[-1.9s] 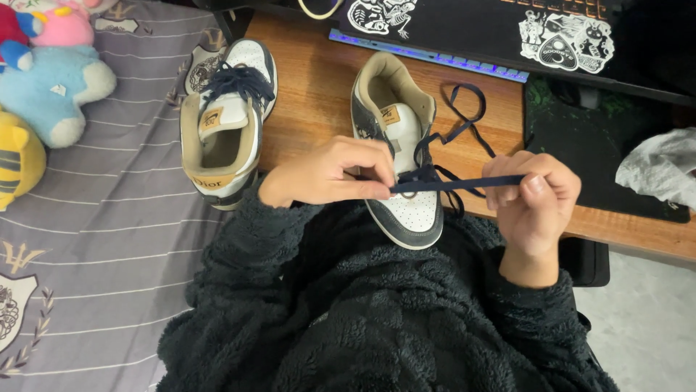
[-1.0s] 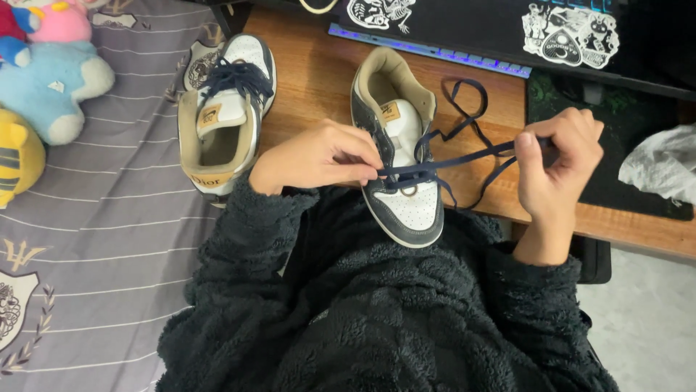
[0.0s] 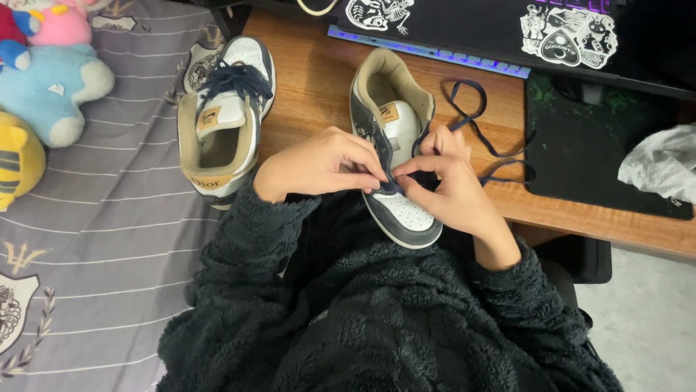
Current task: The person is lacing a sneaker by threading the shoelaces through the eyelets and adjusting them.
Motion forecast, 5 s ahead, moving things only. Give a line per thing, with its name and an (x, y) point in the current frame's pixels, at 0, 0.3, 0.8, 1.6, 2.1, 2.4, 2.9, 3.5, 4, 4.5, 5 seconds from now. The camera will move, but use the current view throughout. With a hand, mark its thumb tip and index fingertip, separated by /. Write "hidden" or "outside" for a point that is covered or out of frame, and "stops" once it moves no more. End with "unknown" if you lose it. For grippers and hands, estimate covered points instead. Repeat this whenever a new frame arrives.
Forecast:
left hand: (380, 182)/(385, 182) (383, 183)/(386, 182) (383, 185)/(386, 182) (383, 187)/(392, 184) (386, 187)/(390, 182) (387, 191)/(394, 168) (383, 197)/(381, 169) (385, 190)/(383, 173) (385, 187)/(384, 169) (387, 185)/(379, 167) (382, 188)/(378, 168)

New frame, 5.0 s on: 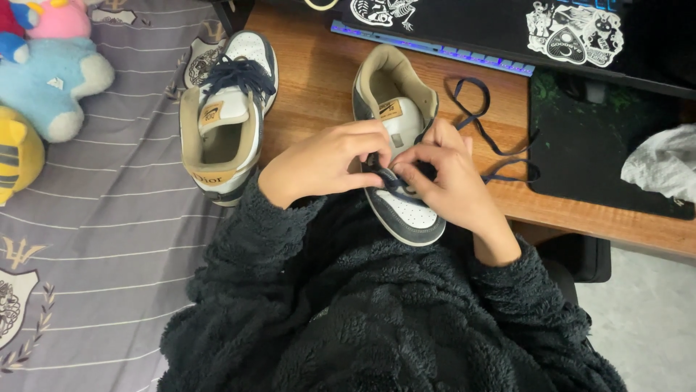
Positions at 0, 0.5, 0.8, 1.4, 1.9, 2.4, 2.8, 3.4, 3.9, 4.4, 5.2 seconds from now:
navy shoelace: (413, 176) (421, 163) (423, 158) (417, 168) (426, 154) (419, 168) (429, 151) (418, 166) (426, 154) (412, 171) (434, 170)
right hand: (398, 169)/(397, 166) (457, 135)/(454, 131) (521, 103)/(517, 100) (395, 167)/(401, 162) (518, 102)/(522, 102) (395, 165)/(398, 162) (537, 89)/(541, 94) (403, 168)/(407, 163) (475, 125)/(474, 123) (409, 164)/(410, 157) (471, 171)/(476, 186)

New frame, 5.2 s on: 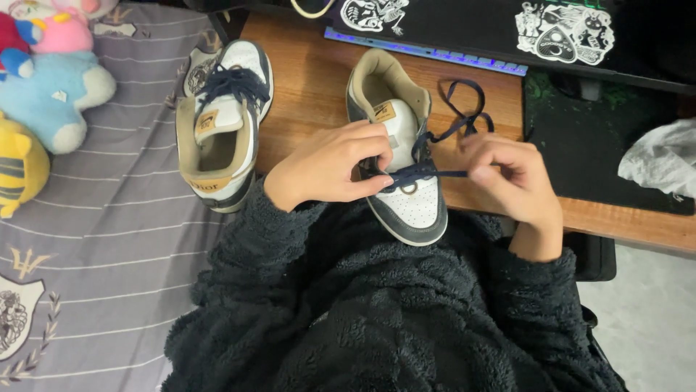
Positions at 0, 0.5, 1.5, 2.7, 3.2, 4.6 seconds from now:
navy shoelace: (428, 171) (456, 175) (432, 164) (439, 173) (453, 187) (426, 179)
left hand: (388, 182)/(375, 170) (434, 154)/(415, 148) (296, 51)/(295, 39) (417, 179)/(408, 185) (421, 191)/(420, 195) (312, 182)/(317, 191)
right hand: (465, 171)/(471, 185) (566, 161)/(556, 181) (577, 128)/(580, 135) (595, 140)/(590, 147) outside (668, 144)/(676, 180)

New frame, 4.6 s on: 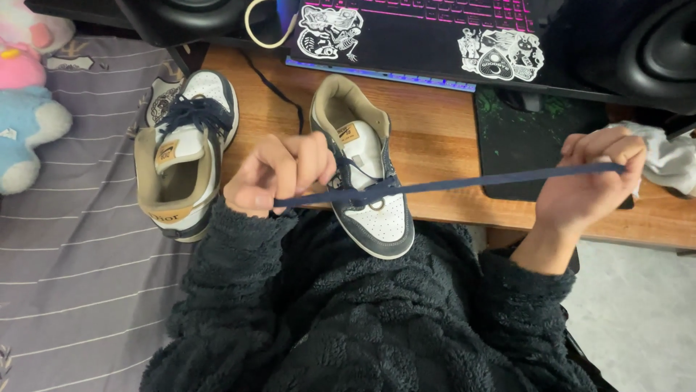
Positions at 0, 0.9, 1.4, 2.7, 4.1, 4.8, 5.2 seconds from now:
navy shoelace: (386, 191) (369, 168) (371, 177) (385, 178) (390, 176) (394, 166) (391, 165)
left hand: (274, 202)/(281, 210) (254, 160)/(255, 168) (317, 103)/(313, 117) (385, 168)/(375, 165) (380, 170)/(370, 172) (385, 168)/(376, 165) (376, 163)/(368, 167)
right hand: (595, 144)/(607, 175) (506, 120)/(500, 110) (475, 132)/(478, 131) (388, 160)/(396, 151) (426, 144)/(401, 152) (431, 143)/(400, 152) (439, 144)/(401, 154)

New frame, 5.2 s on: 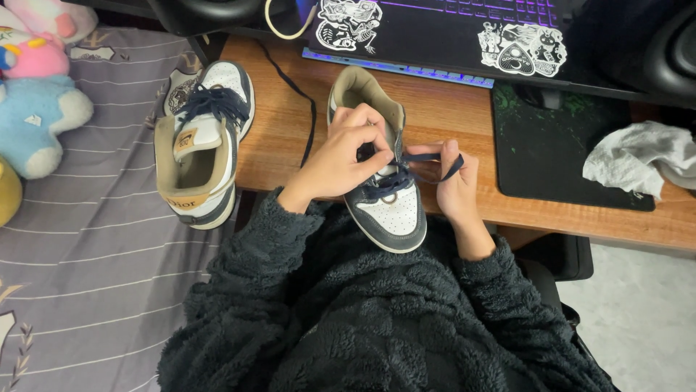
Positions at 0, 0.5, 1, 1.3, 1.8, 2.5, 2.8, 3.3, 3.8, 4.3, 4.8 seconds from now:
left hand: (389, 158)/(381, 162) (383, 157)/(374, 160) (372, 152)/(368, 158) (357, 136)/(354, 152) (391, 163)/(386, 158) (356, 143)/(350, 145) (356, 142)/(355, 127) (387, 161)/(380, 159) (366, 143)/(360, 147) (387, 155)/(373, 154) (380, 151)/(369, 136)
right hand: (454, 140)/(414, 150) (456, 139)/(414, 149) (467, 138)/(412, 149) (468, 139)/(412, 149) (487, 142)/(414, 147) (477, 137)/(418, 148) (485, 140)/(420, 146) (497, 144)/(420, 147) (488, 141)/(420, 146) stops

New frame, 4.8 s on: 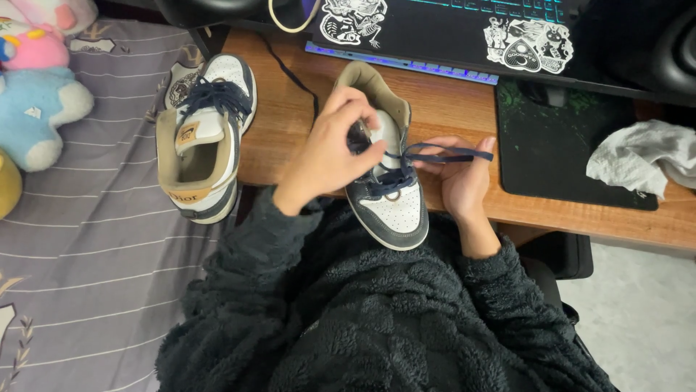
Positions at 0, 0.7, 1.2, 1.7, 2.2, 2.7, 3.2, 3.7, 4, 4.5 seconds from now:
left hand: (384, 146)/(373, 131) (400, 162)/(389, 153) (392, 154)/(386, 152) (400, 153)/(391, 152) (388, 147)/(384, 147) (365, 135)/(361, 151) (401, 155)/(392, 152) (398, 163)/(389, 160) (392, 162)/(385, 156) (384, 160)/(375, 153)
right hand: (494, 140)/(426, 143) (494, 143)/(430, 142) (492, 141)/(433, 141) (494, 143)/(435, 143) (493, 142)/(435, 142) (480, 138)/(432, 141) (478, 141)/(434, 142) (477, 143)/(433, 145) (473, 141)/(434, 142) (463, 140)/(431, 143)

